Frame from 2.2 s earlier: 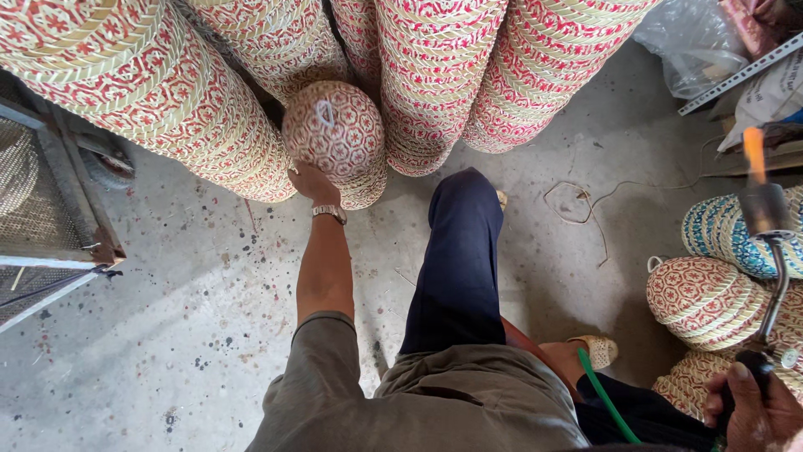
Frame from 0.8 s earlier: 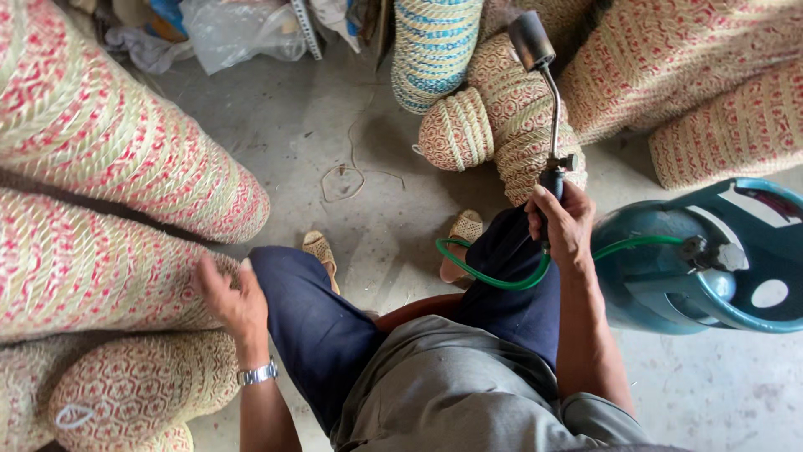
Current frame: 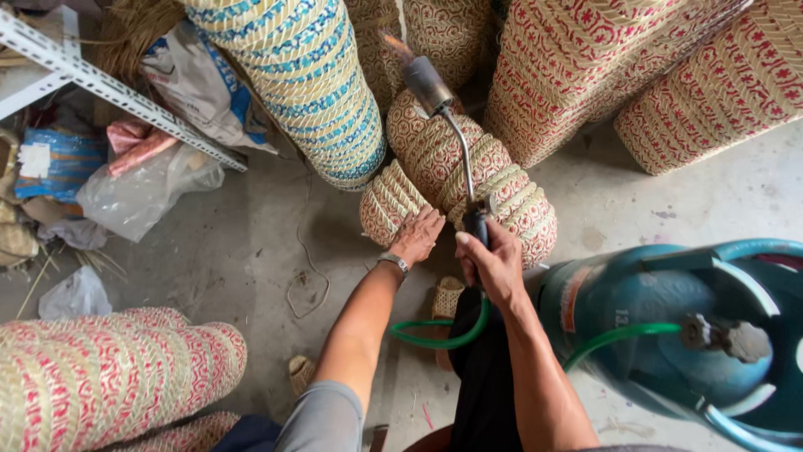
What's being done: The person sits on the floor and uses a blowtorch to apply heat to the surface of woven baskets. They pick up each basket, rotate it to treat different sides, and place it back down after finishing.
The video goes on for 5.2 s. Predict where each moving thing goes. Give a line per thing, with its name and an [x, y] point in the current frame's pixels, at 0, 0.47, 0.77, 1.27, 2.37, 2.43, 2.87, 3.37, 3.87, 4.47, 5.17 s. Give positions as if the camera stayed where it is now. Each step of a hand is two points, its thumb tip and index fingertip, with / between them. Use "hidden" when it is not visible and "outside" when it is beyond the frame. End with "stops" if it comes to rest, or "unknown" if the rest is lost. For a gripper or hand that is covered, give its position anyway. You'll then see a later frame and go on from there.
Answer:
gas blowtorch with green hose: [462, 151] [457, 146] [441, 145] [378, 209] [305, 347] [308, 345] [324, 325] [303, 361] [344, 321] [316, 340] [307, 446]
red-patterned woven basket with loop: [412, 198] [396, 216] [354, 282] [330, 372] outside outside outside outside outside outside outside
red-patterned woven basket with loop: hidden hidden hidden hidden outside outside outside outside outside [346, 411] outside
red-patterned woven basket with loop: [380, 213] [358, 224] [361, 266] [367, 349] [335, 437] [338, 438] [332, 407] outside stops
left hand: [430, 239]/[441, 216] [402, 254]/[400, 250] [364, 328]/[366, 322] [337, 359]/[340, 366] [332, 436]/[327, 426] [333, 440]/[327, 430] outside/[324, 448] outside outside outside outside
right hand: [461, 236]/[467, 244] [459, 238]/[466, 242] [445, 240]/[455, 244] [408, 285]/[419, 284] [342, 410]/[374, 384] [344, 406]/[377, 383] [366, 372]/[389, 360] [347, 434]/[377, 398] [367, 391]/[400, 375] [358, 395]/[382, 384] outside

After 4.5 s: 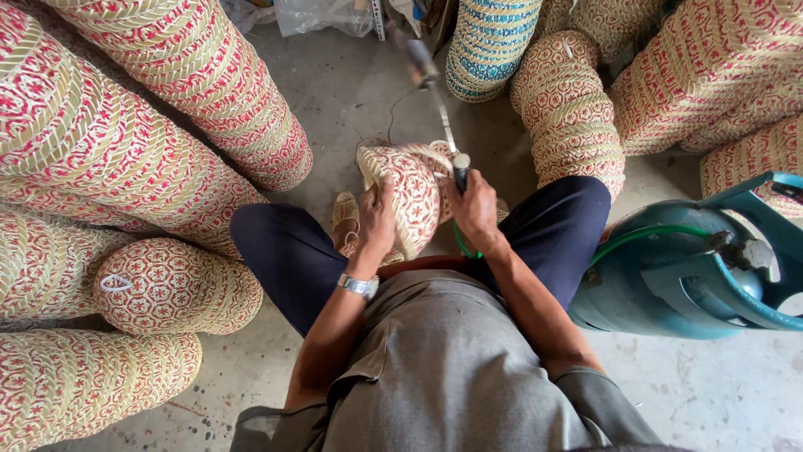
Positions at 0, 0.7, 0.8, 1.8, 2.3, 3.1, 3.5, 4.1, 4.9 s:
gas blowtorch with green hose: [443, 116] [429, 144] [433, 142] [422, 159] [417, 166] [420, 155] [421, 136] [426, 171] [426, 135]
red-patterned woven basket with loop: [399, 198] [302, 151] [296, 153] [267, 133] [263, 116] [272, 131] [293, 129] [289, 132] [264, 111]
red-patterned woven basket with loop: [439, 173] [423, 255] stops
left hand: [390, 182]/[386, 211] [247, 139]/[258, 157] [226, 142]/[241, 159] [182, 161]/[203, 132] [205, 167]/[222, 135] [214, 158]/[233, 163] [250, 157]/[263, 162] [244, 159]/[256, 138] [308, 171]/[309, 160]
right hand: [445, 179]/[464, 184] [483, 189]/[502, 200] [482, 189]/[500, 197] [475, 206]/[491, 211] [463, 217]/[477, 215] [469, 206]/[487, 212] [467, 187]/[481, 191] [471, 207]/[483, 212] [475, 187]/[494, 197]

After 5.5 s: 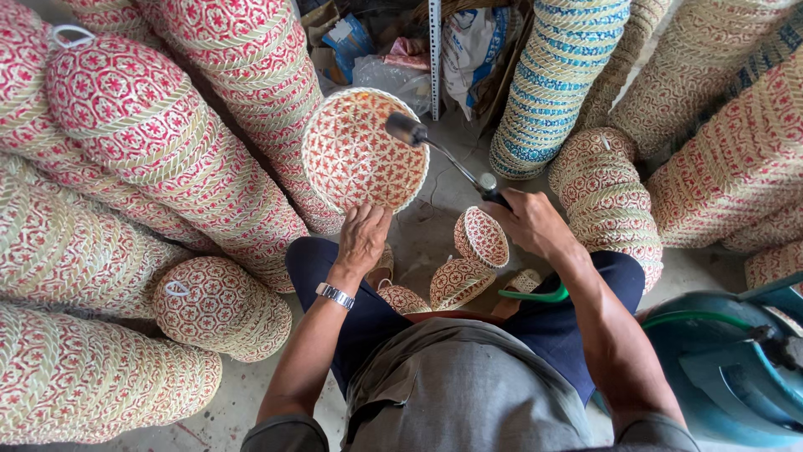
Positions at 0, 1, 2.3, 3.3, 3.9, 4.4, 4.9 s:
gas blowtorch with green hose: [454, 163] [520, 126] [437, 219] [460, 206] [453, 193] [488, 211] [470, 186]
red-patterned woven basket with loop: [365, 151] [460, 216] [355, 162] [345, 166] [393, 177] [371, 155] [407, 187]
left hand: [381, 221]/[388, 207] [429, 214]/[405, 183] [358, 219]/[341, 207] [359, 219]/[342, 208] [370, 223]/[363, 213] [338, 195]/[337, 189] [358, 194]/[361, 187]
right hand: [485, 210]/[498, 206] [512, 196]/[529, 196] [475, 258]/[484, 251] [491, 256]/[502, 257] [481, 241]/[495, 242] [517, 256]/[528, 271] [500, 229]/[509, 244]

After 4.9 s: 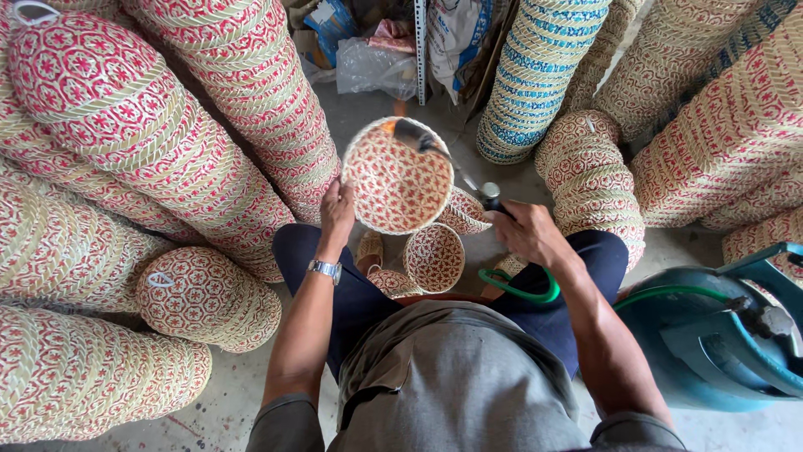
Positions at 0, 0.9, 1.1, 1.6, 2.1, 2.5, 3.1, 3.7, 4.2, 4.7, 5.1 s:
gas blowtorch with green hose: [460, 173] [491, 144] [498, 133] [478, 185] [436, 206] [483, 132] [545, 185] hidden hidden hidden [510, 151]
red-patterned woven basket with loop: [397, 176] [433, 213] [431, 200] [370, 173] [310, 152] [233, 219] [180, 293] [186, 294] [171, 303] stops
left hand: [348, 184]/[350, 177] [377, 197]/[366, 186] [431, 237]/[413, 201] [343, 197]/[343, 207] [263, 191]/[274, 170] [206, 280]/[204, 261] [155, 343]/[162, 330] [199, 285]/[137, 287] [209, 264]/[150, 267] [421, 235]/[412, 211] [425, 296]/[425, 267]
right hand: [491, 216]/[500, 231] [484, 205]/[503, 214] [484, 193]/[502, 205] [516, 223]/[529, 241] [480, 241]/[494, 249] [507, 197]/[512, 218] [530, 180]/[533, 195] [523, 194]/[533, 207] unknown

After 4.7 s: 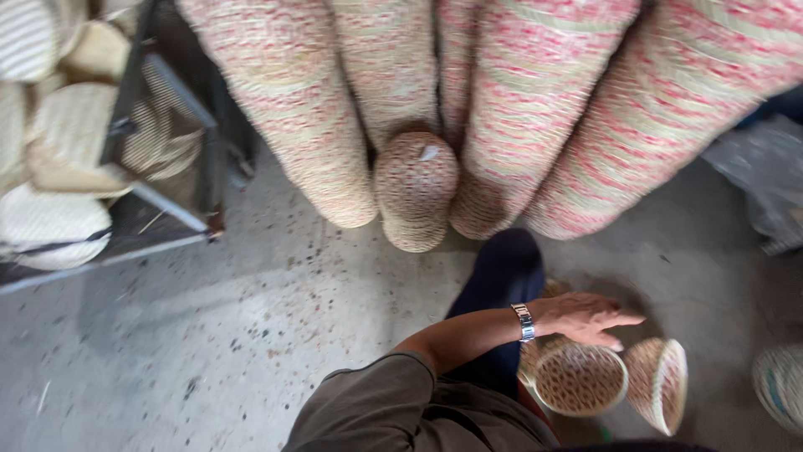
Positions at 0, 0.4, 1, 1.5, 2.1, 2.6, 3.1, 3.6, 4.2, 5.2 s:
gas blowtorch with green hose: hidden outside outside outside outside outside outside [645, 352] [752, 396] [723, 389]
red-patterned woven basket with loop: [656, 385] [656, 385] [656, 385] [664, 338] [658, 337] [686, 363] [658, 304] [651, 282] [622, 248] [630, 223]
left hand: [615, 348]/[632, 320] [539, 368]/[565, 349] [546, 366]/[560, 350] [619, 358]/[660, 357] [606, 368]/[611, 367] [606, 400]/[647, 383] [579, 303]/[592, 296] [582, 286]/[582, 250] [550, 227]/[569, 194] [559, 235]/[561, 202]

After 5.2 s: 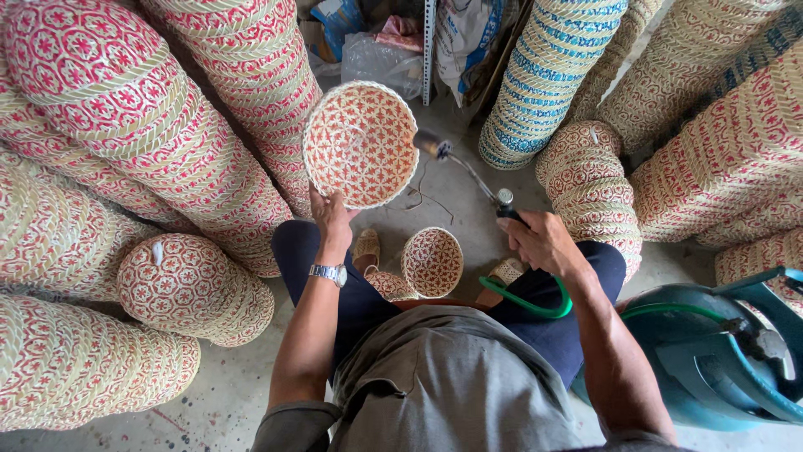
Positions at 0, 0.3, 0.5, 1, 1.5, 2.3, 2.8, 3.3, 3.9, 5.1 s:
gas blowtorch with green hose: [473, 175] [429, 167] [499, 161] [530, 123] [491, 138] [449, 173] [454, 170] [493, 179] [482, 199] [444, 208]
red-patterned woven basket with loop: [360, 144] [397, 158] [390, 155] [448, 175] [452, 237] [418, 170] [406, 174] [390, 164] [362, 138] [420, 148]
left hand: [339, 192]/[320, 172] [367, 199]/[347, 180] [371, 201]/[358, 184] [411, 215]/[388, 195] [412, 192]/[410, 191] [376, 198]/[375, 188] [372, 205]/[365, 188] [357, 199]/[346, 183] [350, 192]/[337, 175] [376, 191]/[359, 177]
right hand: [501, 222]/[513, 244] [470, 215]/[478, 222] [502, 215]/[510, 235] [503, 192]/[517, 199] [502, 203]/[519, 196] [478, 230]/[489, 228] [483, 226]/[495, 233] [514, 228]/[524, 250] [511, 240]/[522, 264] [483, 244]/[489, 247]

